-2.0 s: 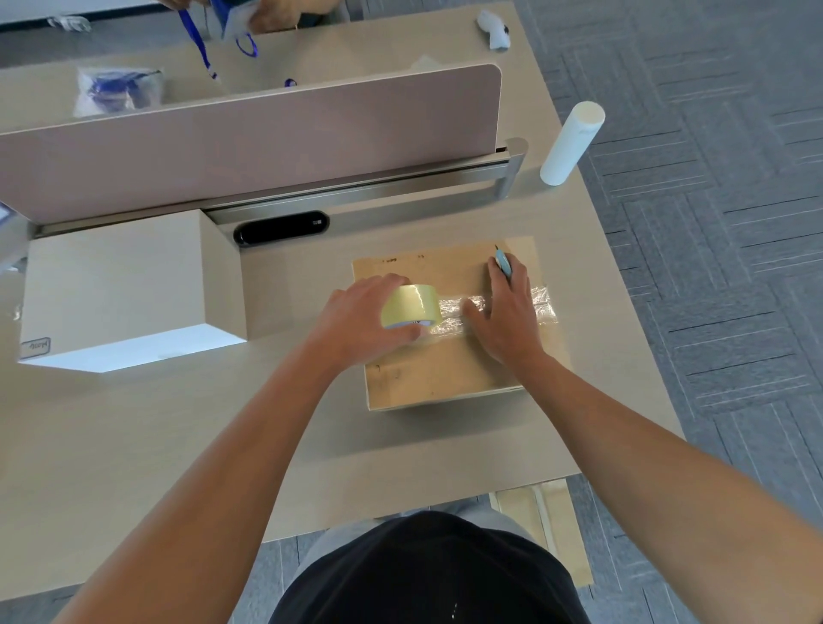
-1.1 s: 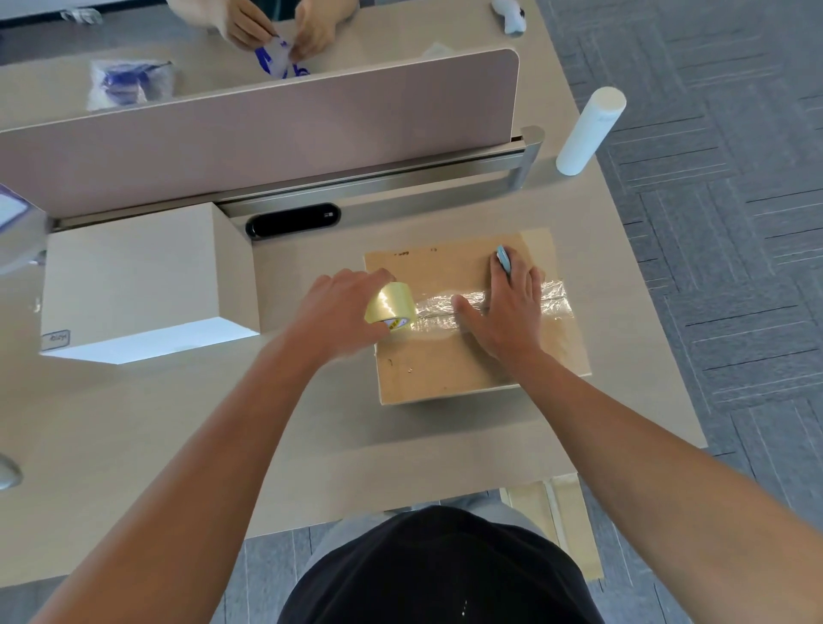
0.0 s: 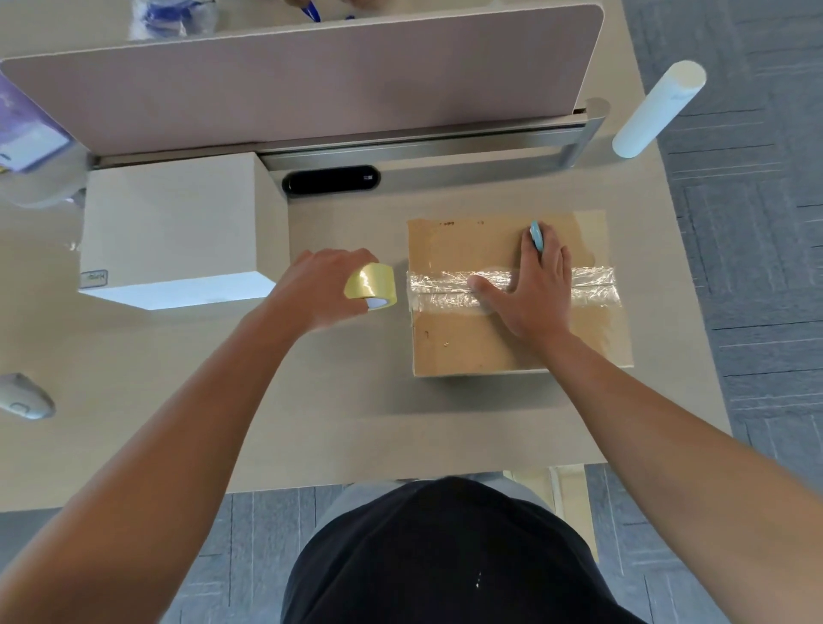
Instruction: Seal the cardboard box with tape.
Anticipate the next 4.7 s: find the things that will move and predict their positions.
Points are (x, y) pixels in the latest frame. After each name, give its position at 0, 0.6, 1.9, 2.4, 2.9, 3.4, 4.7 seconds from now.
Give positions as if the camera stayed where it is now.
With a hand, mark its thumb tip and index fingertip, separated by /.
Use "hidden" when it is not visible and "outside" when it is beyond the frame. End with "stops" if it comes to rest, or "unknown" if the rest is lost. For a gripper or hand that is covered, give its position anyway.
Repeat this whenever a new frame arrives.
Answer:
yellowish tape roll: (372, 286) (371, 294) (374, 296) (371, 294) (354, 297) (341, 306) (318, 312)
small light blue box cutter: (536, 237) (535, 257) (477, 251) (436, 254) (437, 253) (449, 262) (375, 296)
left hand: (382, 299)/(374, 265) (377, 307)/(372, 276) (365, 313)/(368, 282) (372, 308)/(371, 278) (354, 309)/(353, 281) (347, 297)/(358, 284) (333, 298)/(355, 290)
right hand: (475, 274)/(532, 233) (474, 277)/(534, 254) (436, 282)/(478, 252) (412, 279)/(433, 253) (408, 278)/(434, 249) (408, 290)/(445, 259) (356, 321)/(368, 319)

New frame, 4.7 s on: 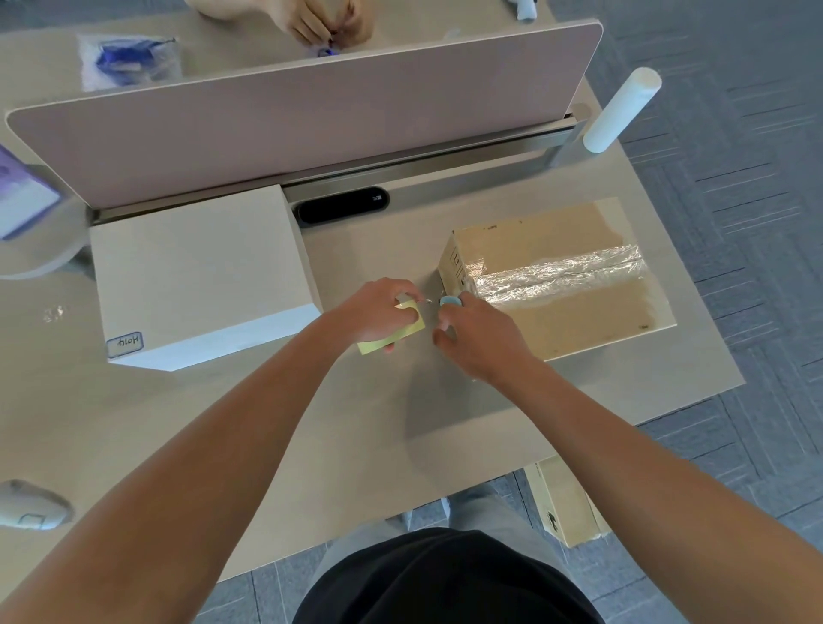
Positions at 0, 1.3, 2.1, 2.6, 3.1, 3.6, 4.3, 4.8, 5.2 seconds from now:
yellowish tape roll: (393, 331) (395, 331) (378, 344) (383, 356) (367, 375) (321, 508) (398, 568) (358, 593) (358, 572)
small light blue box cutter: (450, 304) (511, 252) (502, 253) (505, 258) (491, 263) (413, 394) (396, 427) stops
left hand: (409, 314)/(425, 302) (410, 313)/(424, 302) (392, 315)/(400, 310) (393, 329)/(404, 323) (372, 348)/(379, 337) (311, 491)/(311, 469) (382, 579)/(346, 548) (356, 597)/(322, 584) (373, 581)/(319, 560)
right hand: (438, 331)/(446, 328) (455, 297)/(490, 277) (476, 294)/(491, 270) (478, 303)/(496, 279) (452, 311)/(480, 284) (409, 437)/(408, 406) (390, 531)/(402, 527) (352, 551)/(362, 545) (344, 528)/(354, 517)

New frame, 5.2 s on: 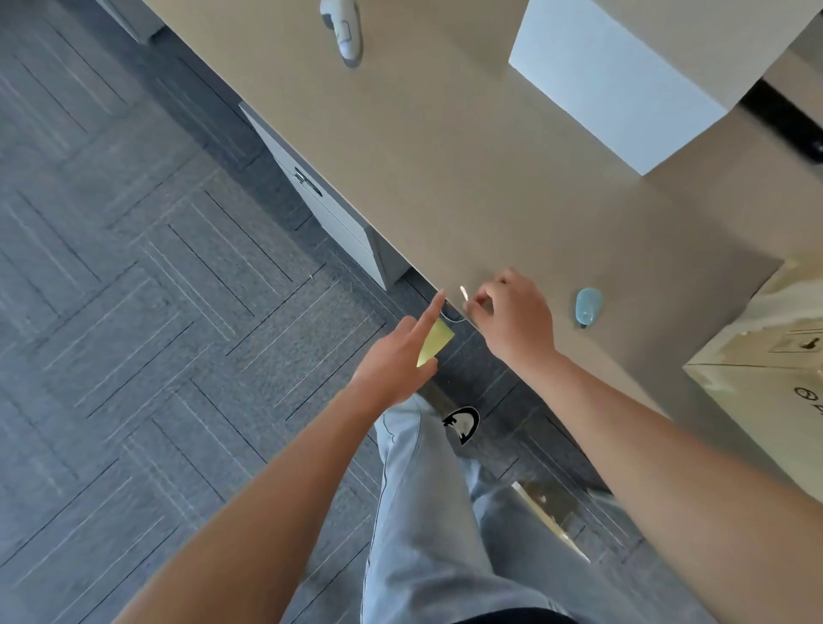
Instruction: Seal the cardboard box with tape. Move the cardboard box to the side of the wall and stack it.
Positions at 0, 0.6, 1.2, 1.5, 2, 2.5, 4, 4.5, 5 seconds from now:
yellowish tape roll: (433, 341) (446, 329) (445, 331) (445, 332) (445, 332) hidden hidden hidden hidden
brown cardboard box: (774, 360) (774, 360) (774, 360) (774, 360) (767, 349) (754, 347) outside outside outside
left hand: (435, 359)/(439, 290) (431, 353)/(459, 289) (548, 327)/(549, 271) (742, 390)/(743, 322) (805, 427)/outside (799, 365)/(801, 310) unknown
right hand: (468, 303)/(479, 309) (477, 309)/(505, 300) (608, 360)/(606, 349) (811, 488)/(817, 479) outside outside outside unknown

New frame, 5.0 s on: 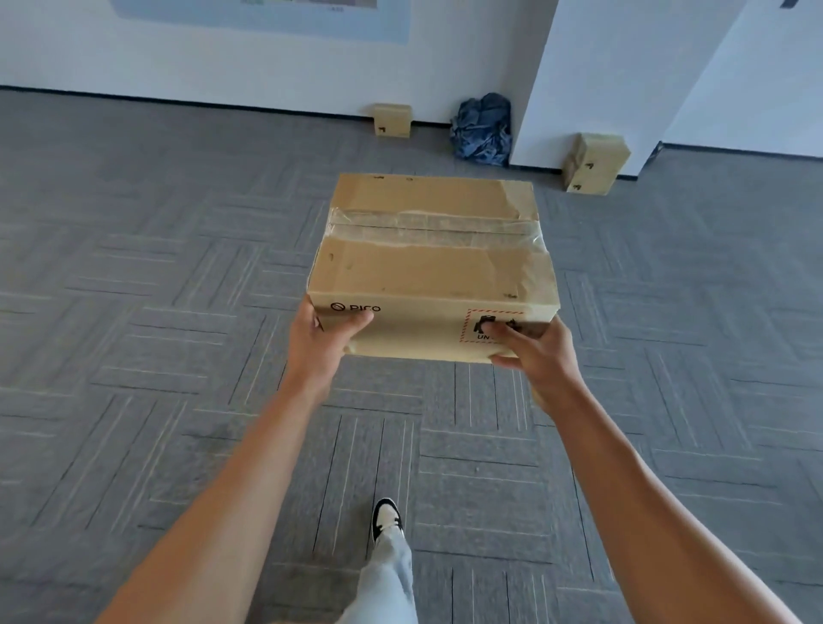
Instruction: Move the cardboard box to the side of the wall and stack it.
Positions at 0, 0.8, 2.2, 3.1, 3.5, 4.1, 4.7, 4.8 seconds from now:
brown cardboard box: (435, 265) (448, 58) outside outside (389, 50) (390, 90) stops
left hand: (375, 314)/(348, 289) (421, 65)/(405, 58) outside (374, 1)/outside (376, 56)/(371, 53) (380, 94)/(375, 94) stops
right hand: (485, 329)/(507, 308) (479, 79)/(490, 80) outside (397, 6)/(404, 11) (397, 59)/(402, 60) (397, 98)/(403, 101) (401, 103)/(406, 102) (401, 103)/(406, 102)

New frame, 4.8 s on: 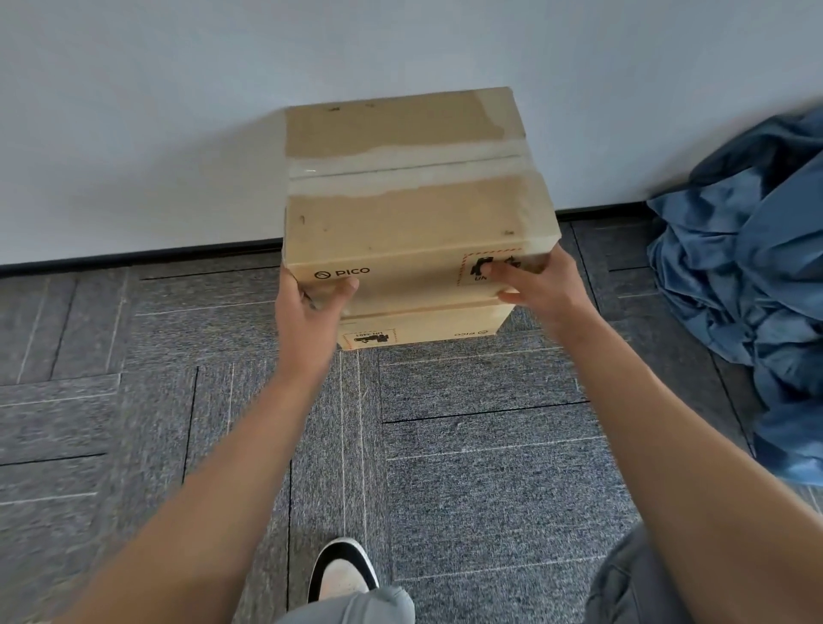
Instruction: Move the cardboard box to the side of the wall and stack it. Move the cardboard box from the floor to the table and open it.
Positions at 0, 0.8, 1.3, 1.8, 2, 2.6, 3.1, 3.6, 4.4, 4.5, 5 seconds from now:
brown cardboard box: (415, 203) (419, 207) (420, 206) (419, 198) (428, 143) (428, 143) hidden hidden hidden hidden hidden
left hand: (363, 277)/(322, 250) (360, 284)/(324, 258) (361, 286)/(325, 256) (367, 301)/(297, 268) (400, 333)/(345, 308) unknown
right hand: (483, 273)/(502, 245) (485, 275)/(506, 248) (484, 278)/(507, 252) (502, 287)/(525, 274) (568, 299)/(602, 285) unknown

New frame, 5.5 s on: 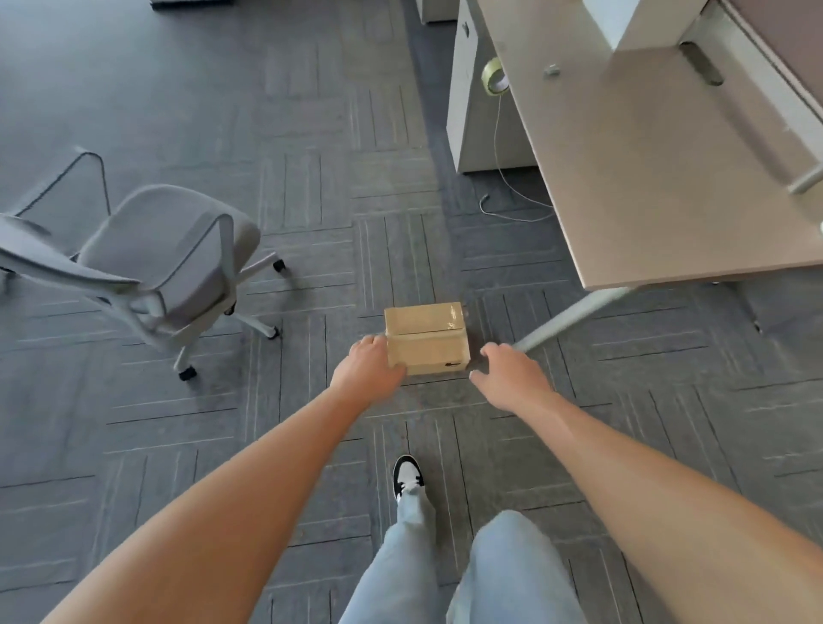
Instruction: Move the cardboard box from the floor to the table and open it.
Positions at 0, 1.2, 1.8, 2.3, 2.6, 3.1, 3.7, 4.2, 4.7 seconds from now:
brown cardboard box: (427, 338) (426, 338) (413, 271) (511, 164) (592, 150) (650, 149) (664, 143) (669, 128) (676, 96)
left hand: (399, 363)/(383, 341) (411, 340)/(397, 328) (382, 257)/(361, 242) (485, 122)/(467, 97) (579, 94)/(567, 70) (645, 81)/(645, 68) (657, 75)/(668, 60) (674, 52)/(685, 37) (719, 9)/(709, 25)
right hand: (473, 369)/(484, 356) (450, 333)/(455, 314) (451, 252)/(464, 228) (566, 137)/(602, 119) (654, 132)/(690, 126) (699, 123)/(733, 134) (690, 98)/(704, 107) (691, 85)/(703, 101) (719, 41)/(732, 49)

